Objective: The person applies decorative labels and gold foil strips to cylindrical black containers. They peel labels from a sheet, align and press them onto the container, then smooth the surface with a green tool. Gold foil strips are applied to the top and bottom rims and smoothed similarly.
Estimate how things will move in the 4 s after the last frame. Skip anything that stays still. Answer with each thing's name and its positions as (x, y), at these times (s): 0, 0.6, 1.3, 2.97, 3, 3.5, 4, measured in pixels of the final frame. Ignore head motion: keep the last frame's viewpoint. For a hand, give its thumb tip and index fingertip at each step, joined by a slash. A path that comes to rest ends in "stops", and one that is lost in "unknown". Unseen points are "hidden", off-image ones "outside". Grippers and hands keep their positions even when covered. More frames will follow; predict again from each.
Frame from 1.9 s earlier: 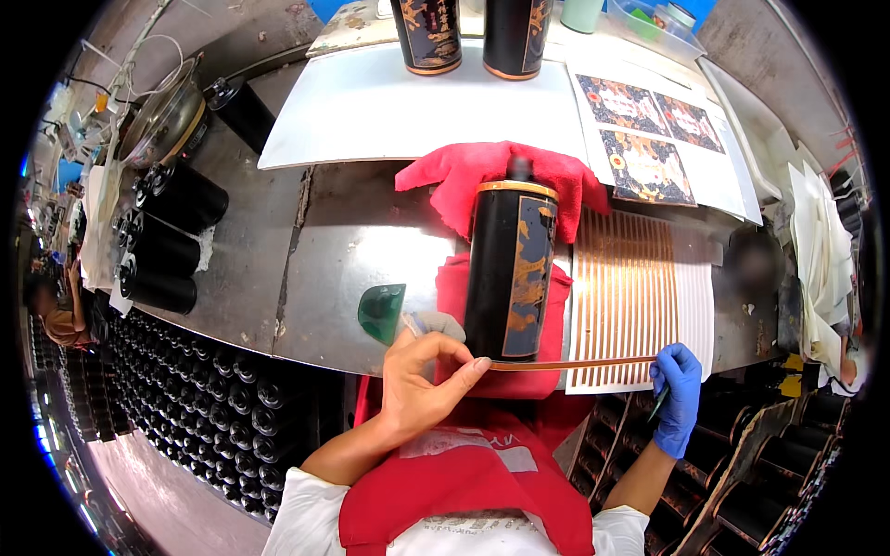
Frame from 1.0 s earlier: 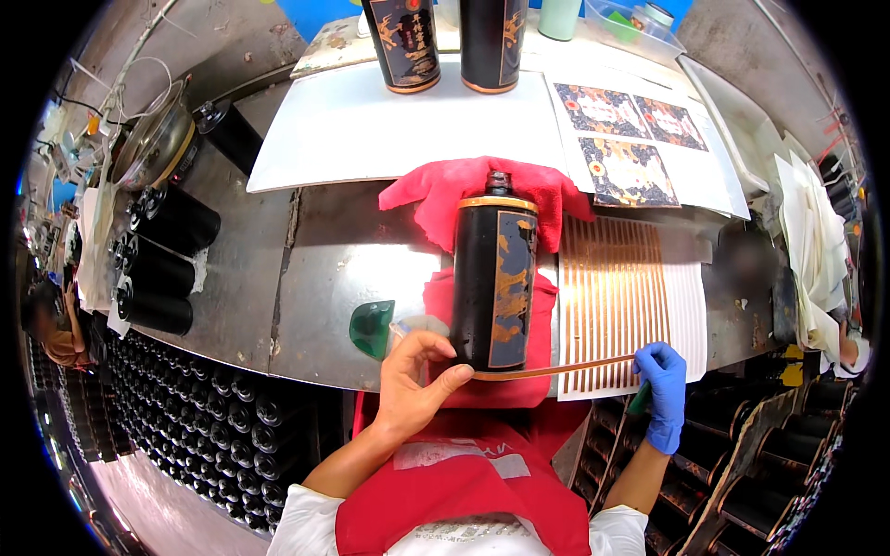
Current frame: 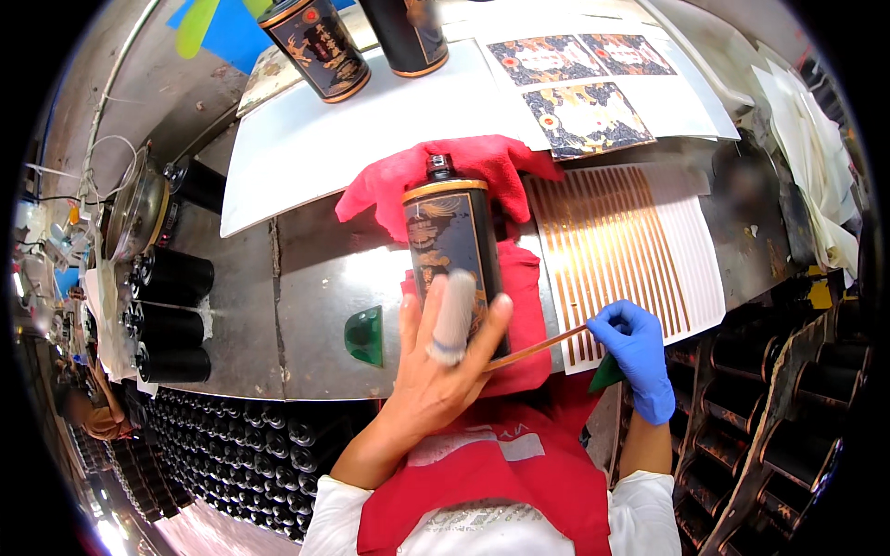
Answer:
gold foil strip: (528, 352) (495, 364) (474, 370) (475, 364) (477, 364) (474, 365) (489, 362)
green squeegee card: (606, 374) (570, 394) (535, 410) (526, 405) (527, 405) (568, 347) (542, 388)
left hand: (492, 368)/(494, 301) (488, 369)/(462, 288) (486, 369)/(455, 291) (459, 364)/(411, 280) (460, 363)/(411, 281) (502, 368)/(414, 276) (497, 368)/(474, 295)
right hand: (590, 323)/(596, 325) (542, 348)/(548, 345) (505, 362)/(508, 360) (501, 349)/(508, 349) (501, 349)/(508, 349) (578, 329)/(575, 306) (542, 376)/(557, 350)

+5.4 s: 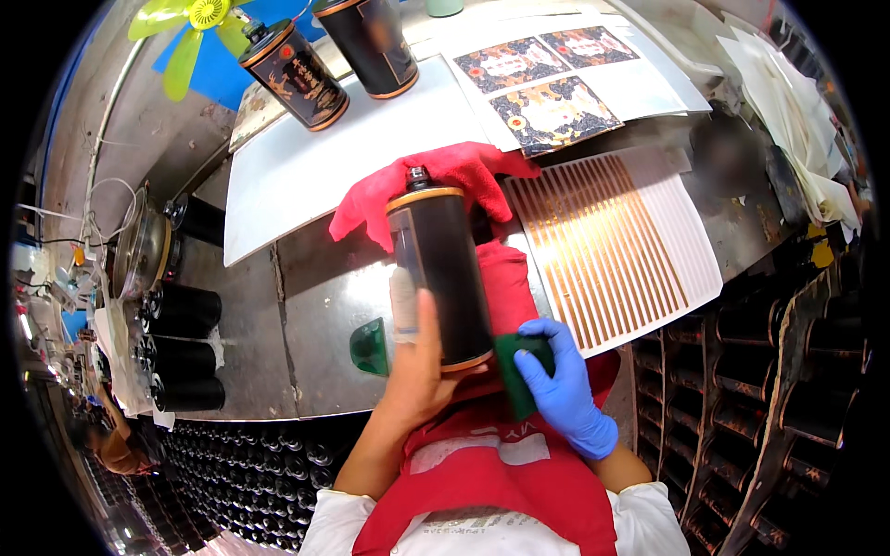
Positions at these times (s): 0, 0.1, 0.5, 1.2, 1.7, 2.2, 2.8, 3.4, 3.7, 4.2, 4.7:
black bottle with gold decoration: (439, 274) (443, 273) (439, 272) (449, 270) (455, 268) (465, 270) (451, 276) (255, 115) (236, 125) stops
green squeegee card: (521, 371) (527, 366) (519, 372) (542, 363) (546, 358) (585, 276) (465, 203) (246, 82) (238, 101) (503, 276) (552, 423)
black cylindrical bottle: (197, 220) (197, 220) (197, 220) (197, 220) (197, 220) (197, 220) (197, 220) (197, 220) (199, 226) (214, 311) (425, 369)
left hand: (470, 363)/(418, 286) (466, 358)/(402, 286) (468, 360)/(433, 289) (462, 370)/(402, 292) (453, 360)/(402, 291) (490, 364)/(424, 302) (422, 363)/(374, 324) (187, 283)/(180, 276) (181, 202)/(172, 203) (193, 299)/(190, 309) (391, 294)/(378, 284)
right hand: (520, 358)/(527, 331) (529, 349)/(536, 323) (517, 358)/(524, 332) (542, 347)/(550, 322) (545, 345)/(553, 321) (575, 216)/(574, 236) (380, 177)/(398, 175) (207, 73)/(227, 59) (204, 93)/(201, 75) (455, 227)/(432, 198) (517, 400)/(500, 317)

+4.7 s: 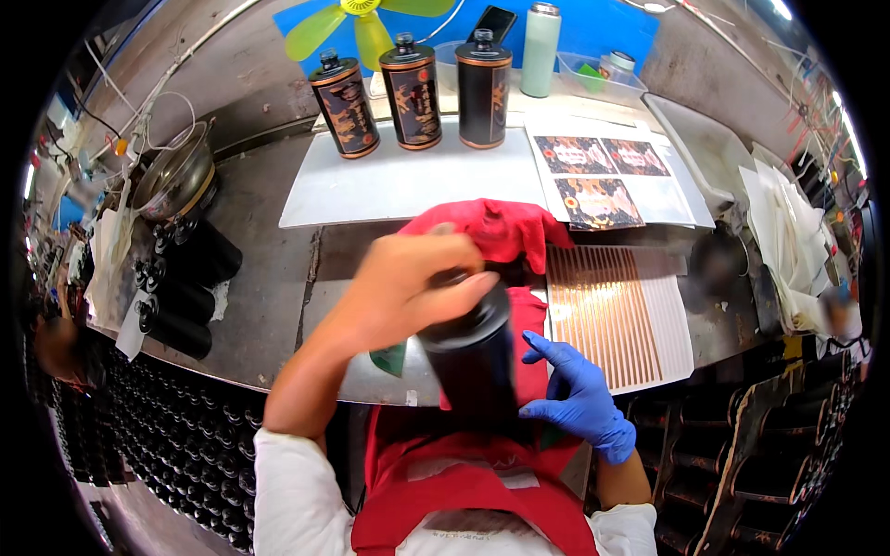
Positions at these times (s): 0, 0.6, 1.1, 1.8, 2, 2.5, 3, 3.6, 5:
green squeegee card: (549, 431) (589, 346) (627, 282) (651, 338) (627, 335) (566, 326) (559, 307) (564, 327) (563, 391)
black cylindrical bottle: (473, 354) (488, 313) (494, 313) stops
ornate black and gold label: (598, 203) (598, 203) (611, 220) (616, 275) (572, 315) (499, 325) (500, 306) stops
left hand: (478, 284)/(466, 276) (489, 333)/(453, 280) (498, 331)/(462, 280) (513, 327)/(463, 267) (491, 337)/(462, 268) (474, 282)/(475, 280) (466, 265)/(465, 265) (493, 292)/(479, 244) (486, 300)/(468, 252)
right hand: (522, 409)/(528, 337) (578, 294)/(584, 275) (637, 237)/(638, 236) (638, 286)/(636, 257) (610, 338)/(603, 297) (530, 281)/(527, 271) (526, 260)/(527, 261) (538, 284)/(533, 286) (534, 354)/(524, 326)

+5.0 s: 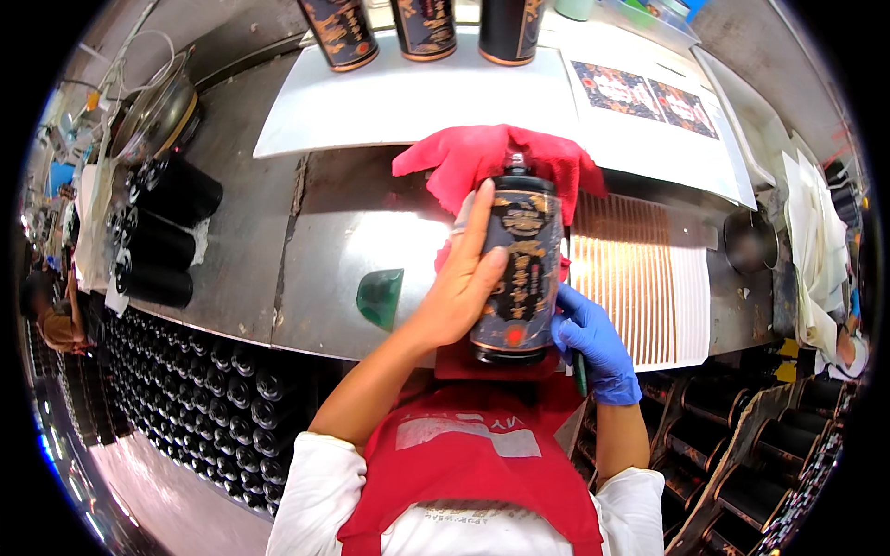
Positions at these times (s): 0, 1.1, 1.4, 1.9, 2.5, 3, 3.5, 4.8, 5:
green squeegee card: (578, 371) (565, 391) (564, 392) (565, 348) (564, 300) (562, 311) (570, 284) (573, 345) (569, 339)
left hand: (504, 256)/(484, 190) (519, 379)/(522, 291) (494, 338)/(482, 258) (497, 307)/(463, 230) (496, 256)/(459, 193) (492, 227)/(464, 191) (512, 199)/(477, 173) (490, 261)/(463, 198) (491, 263)/(460, 195)
right hand: (553, 325)/(542, 284) (538, 329)/(541, 288) (536, 336)/(535, 293) (545, 280)/(528, 271) (556, 217)/(524, 239) (557, 212)/(516, 223) (546, 182)/(511, 204) (550, 276)/(575, 206) (549, 260)/(558, 215)

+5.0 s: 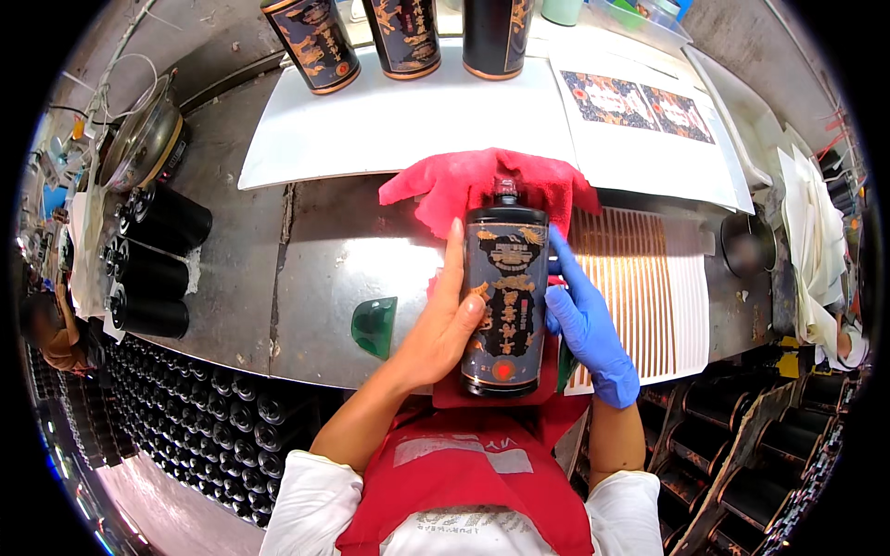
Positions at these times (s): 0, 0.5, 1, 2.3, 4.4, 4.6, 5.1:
green squeegee card: (566, 364) (586, 337) (575, 340) (744, 229) (705, 266) (682, 284) (715, 281)
black cylindrical bottle: (505, 296) (507, 296) (524, 298) (502, 299) stops
ornate black and gold label: (503, 304) (510, 303) (532, 307) (691, 182) (649, 164) (658, 164) (649, 152)
left hand: (484, 296)/(450, 224) (462, 255)/(458, 230) (489, 254)/(472, 232) (503, 303)/(493, 267) (583, 193)/(606, 134) (597, 184)/(619, 134) (598, 136)/(594, 123)
right hand: (543, 286)/(552, 236) (574, 249)/(556, 233) (567, 252)/(550, 240) (740, 162)/(735, 176) (697, 200)/(711, 198) (666, 227)/(677, 230) (684, 207)/(670, 217)

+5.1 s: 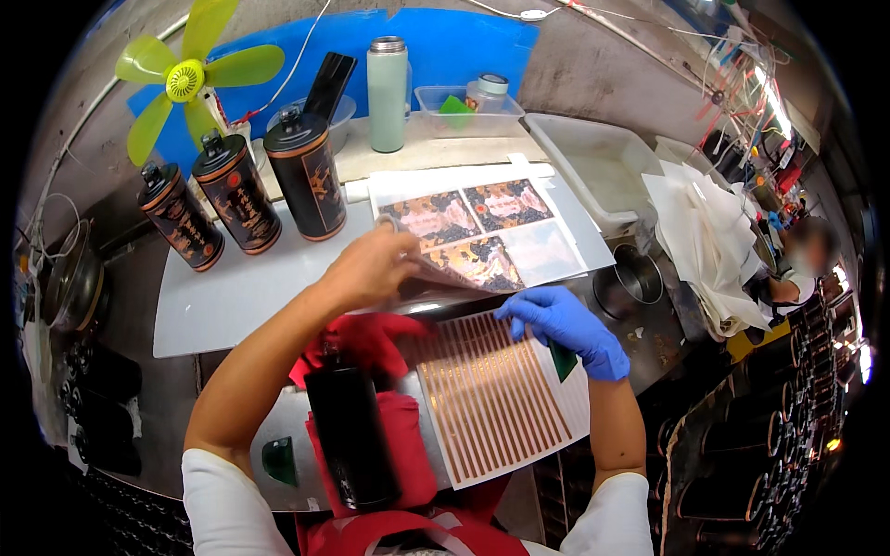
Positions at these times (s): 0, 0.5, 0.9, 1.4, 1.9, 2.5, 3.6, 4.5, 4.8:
green squeegee card: (562, 360) (519, 362) (483, 342) (521, 314) (577, 291) (550, 251) (534, 181) (690, 133) (679, 151)
ornate black and gold label: (467, 265) (470, 268) (456, 262) (459, 262) (469, 265) (468, 264) (494, 262) (500, 224) (501, 210)
white sheet of printed labels: (480, 236) (482, 238) (474, 234) (476, 231) (488, 234) (471, 222) (496, 218) (577, 124) (533, 142)
left hand: (413, 270)/(410, 258) (408, 294)/(413, 255) (389, 260)/(385, 228) (386, 224)/(379, 218) (423, 197)/(421, 201) (426, 239)/(417, 195) (410, 279)/(421, 259) (458, 282)/(439, 224) (434, 198)/(434, 179)
right hand: (508, 307)/(500, 318) (480, 320)/(490, 299) (443, 296)/(455, 286) (499, 252)/(507, 247) (565, 246)/(574, 239) (505, 216)/(482, 169) (473, 200)/(458, 200) (632, 55)/(624, 46) (631, 95)/(635, 101)

